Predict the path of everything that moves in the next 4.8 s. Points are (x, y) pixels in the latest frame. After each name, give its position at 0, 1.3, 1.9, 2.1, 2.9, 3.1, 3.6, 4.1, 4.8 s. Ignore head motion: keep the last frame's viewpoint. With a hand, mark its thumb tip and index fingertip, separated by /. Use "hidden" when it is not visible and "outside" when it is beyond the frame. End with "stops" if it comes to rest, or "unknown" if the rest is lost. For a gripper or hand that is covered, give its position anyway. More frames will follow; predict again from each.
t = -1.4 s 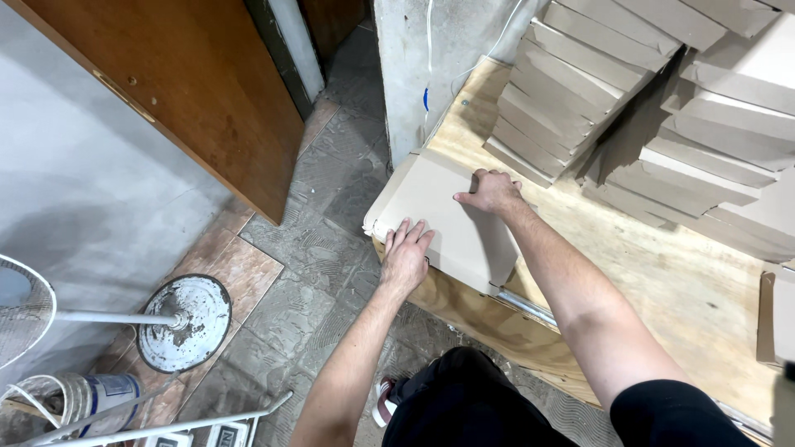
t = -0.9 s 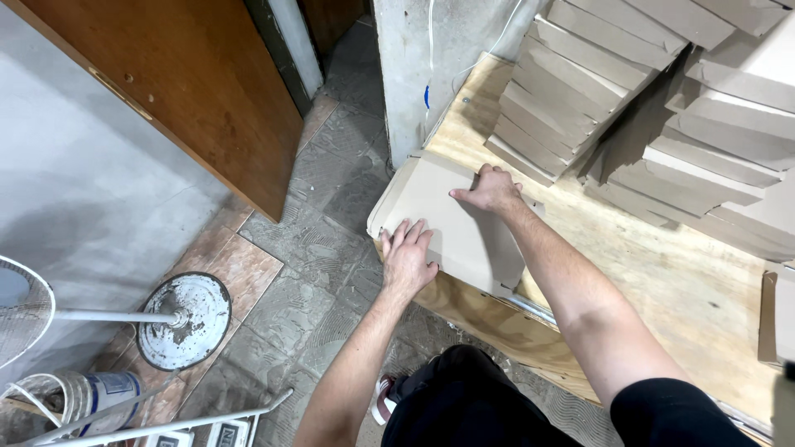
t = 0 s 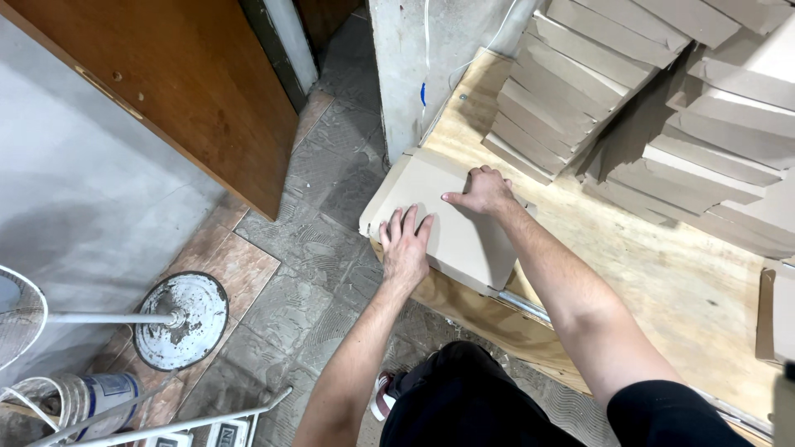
cardboard box half with flaps: (783, 317) (783, 317) (771, 321) (710, 312) (595, 302) (575, 310) stops
left hand: (417, 259)/(430, 218) (591, 295)/(592, 286) (622, 297)/(611, 286) (676, 285)/(654, 264) (713, 320)/(720, 289) (707, 334)/(721, 301) (699, 334)/(717, 309) (698, 333)/(709, 307) (695, 333)/(705, 312)
right hand: (442, 196)/(469, 177) (620, 300)/(621, 297) (727, 328)/(732, 318) (691, 337)/(678, 322) (727, 334)/(721, 319) (718, 341)/(714, 323) (704, 335)/(715, 307) (697, 333)/(712, 304) (695, 332)/(711, 306)

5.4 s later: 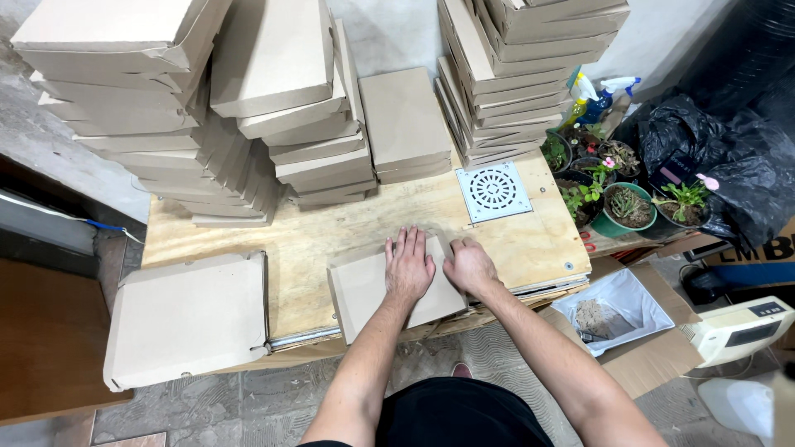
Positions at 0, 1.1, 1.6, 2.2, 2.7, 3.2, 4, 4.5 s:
cardboard box half with flaps: (396, 287) (460, 274) (451, 281) (453, 282) (449, 286) (443, 298) (418, 313) (407, 317)
left hand: (429, 257)/(422, 231) (396, 268)/(393, 267) (393, 254)/(393, 243) (396, 258)/(399, 242) (392, 254)/(392, 242) (393, 247)/(391, 246) stops
right hand: (445, 260)/(452, 243) (442, 245)/(441, 222) (417, 258)/(404, 232) (414, 259)/(399, 235) (416, 260)/(400, 238) (413, 262)/(399, 239) (412, 262)/(399, 239) (410, 255)/(398, 238)

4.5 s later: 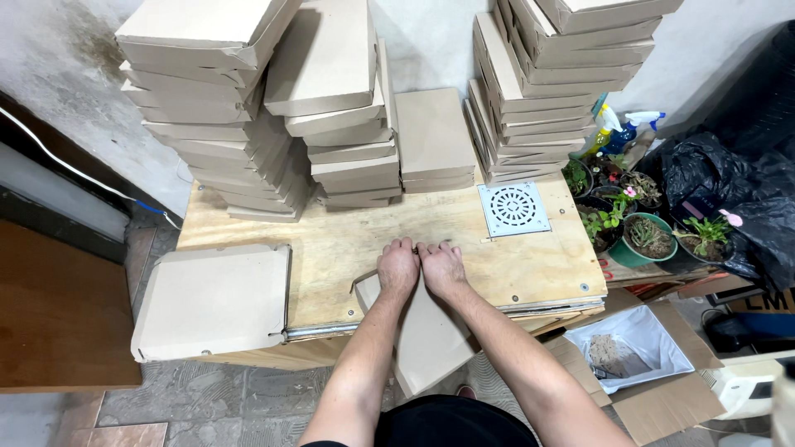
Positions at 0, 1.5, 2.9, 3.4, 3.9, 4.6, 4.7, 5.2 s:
cardboard box half with flaps: (420, 323) (416, 306) (421, 310) (430, 307) (446, 242) (411, 252) (407, 256) (402, 253)
left hand: (414, 255)/(409, 250) (441, 246)/(436, 252) (435, 259)/(432, 260) (388, 252)/(386, 241) (384, 205)/(391, 220) (377, 246)/(365, 226) (364, 256)/(353, 234) (352, 248)/(329, 215)
right hand: (428, 263)/(418, 245) (455, 263)/(449, 249) (463, 274)/(466, 255) (474, 266)/(482, 249) (483, 232)/(481, 231) (457, 266)/(465, 248) (459, 266)/(468, 245) (451, 242)/(460, 218)

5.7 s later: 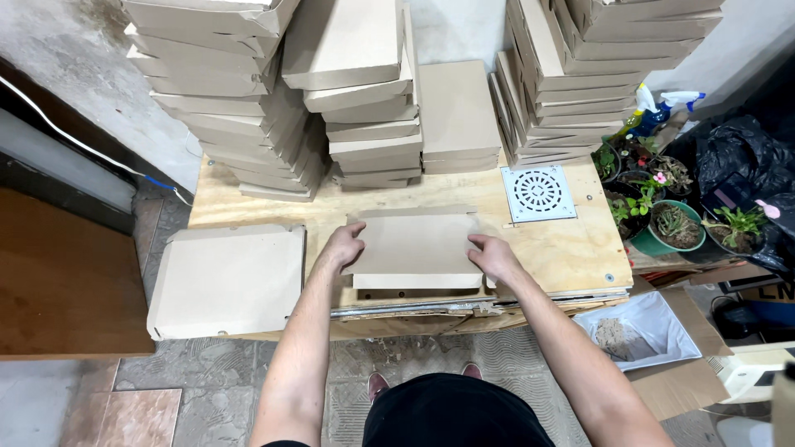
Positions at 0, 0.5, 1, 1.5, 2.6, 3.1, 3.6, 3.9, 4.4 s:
cardboard box half with flaps: (415, 247) (415, 254) (410, 255) (411, 257) (419, 249) (373, 241) (246, 273) (235, 278) (231, 284)
left hand: (364, 244)/(367, 223) (392, 249)/(371, 231) (417, 278)/(407, 223) (401, 293)/(406, 228) (368, 297)/(377, 244) (317, 244)/(312, 234) (179, 272)/(166, 267) (170, 278)/(159, 276) (202, 277)/(206, 264)
right hand: (466, 250)/(468, 236) (444, 253)/(452, 229) (410, 270)/(421, 224) (421, 291)/(416, 227) (475, 248)/(474, 234) (439, 245)/(439, 233) (311, 268)/(320, 273) (301, 276)/(312, 280) (290, 289)/(311, 287)

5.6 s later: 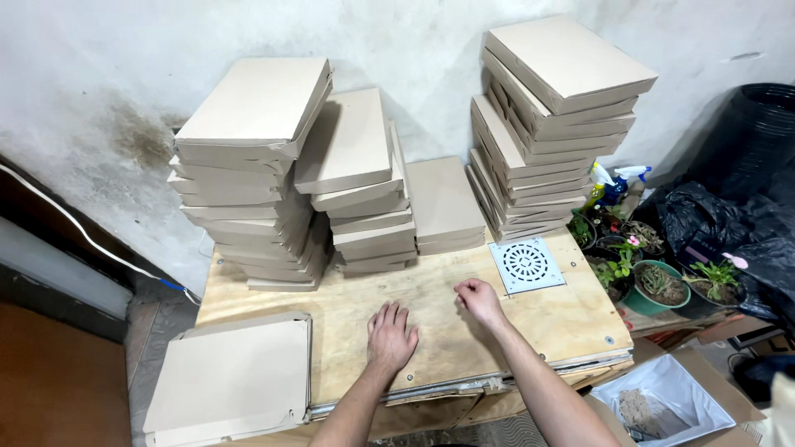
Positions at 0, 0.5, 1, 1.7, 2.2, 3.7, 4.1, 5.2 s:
cardboard box lid: (442, 197) (442, 197) (444, 195) (448, 194) (456, 219) (421, 310) (428, 308) (472, 291)
left hand: (416, 328)/(407, 309) (415, 325)/(407, 308) (415, 324)/(407, 309) (415, 323)/(406, 308) (413, 326)/(406, 310) (397, 338)/(382, 328) (403, 334)/(392, 317) (435, 304)/(424, 276)
right hand: (455, 287)/(455, 293) (455, 233)/(451, 240) (450, 226)/(449, 233) (463, 227)/(464, 231) (476, 265)/(483, 268) (453, 318)/(462, 302) (455, 320)/(464, 307) (535, 298)/(540, 299)

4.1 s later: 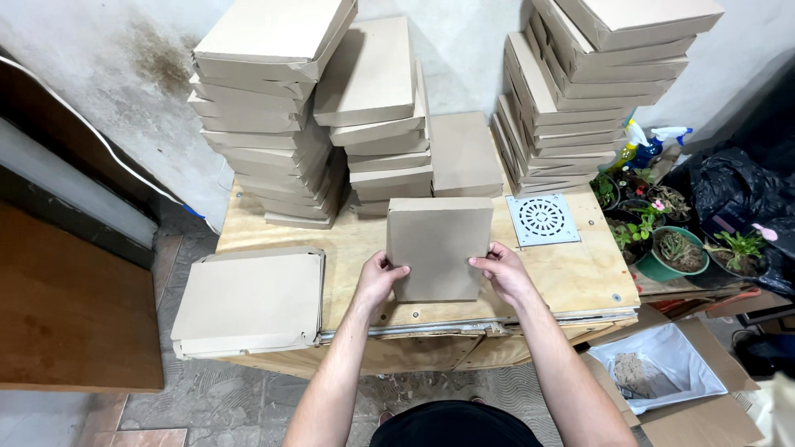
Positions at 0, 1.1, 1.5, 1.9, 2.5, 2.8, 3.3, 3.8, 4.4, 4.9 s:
cardboard box lid: (439, 250) (484, 236) (439, 222) (431, 224) (431, 252) (425, 269) (419, 285) stops
cardboard box bottom tray: hidden (558, 226) (571, 236) (570, 225) stops
left hand: (412, 273)/(403, 257) (446, 246)/(438, 218) (419, 230)/(407, 206) (417, 238)/(409, 216) (434, 284)/(436, 281) (439, 298)/(438, 296) (435, 270)/(429, 257) (454, 269)/(440, 240) (453, 268)/(447, 241) (452, 265)/(450, 244)
right hand: (465, 263)/(475, 251) (547, 250)/(552, 252) (562, 260)/(576, 262) (559, 260)/(592, 253) (510, 243)/(504, 242) (482, 273)/(487, 260) (475, 285)/(481, 279) (462, 261)/(468, 241) (454, 261)/(455, 241) (451, 261)/(455, 241)

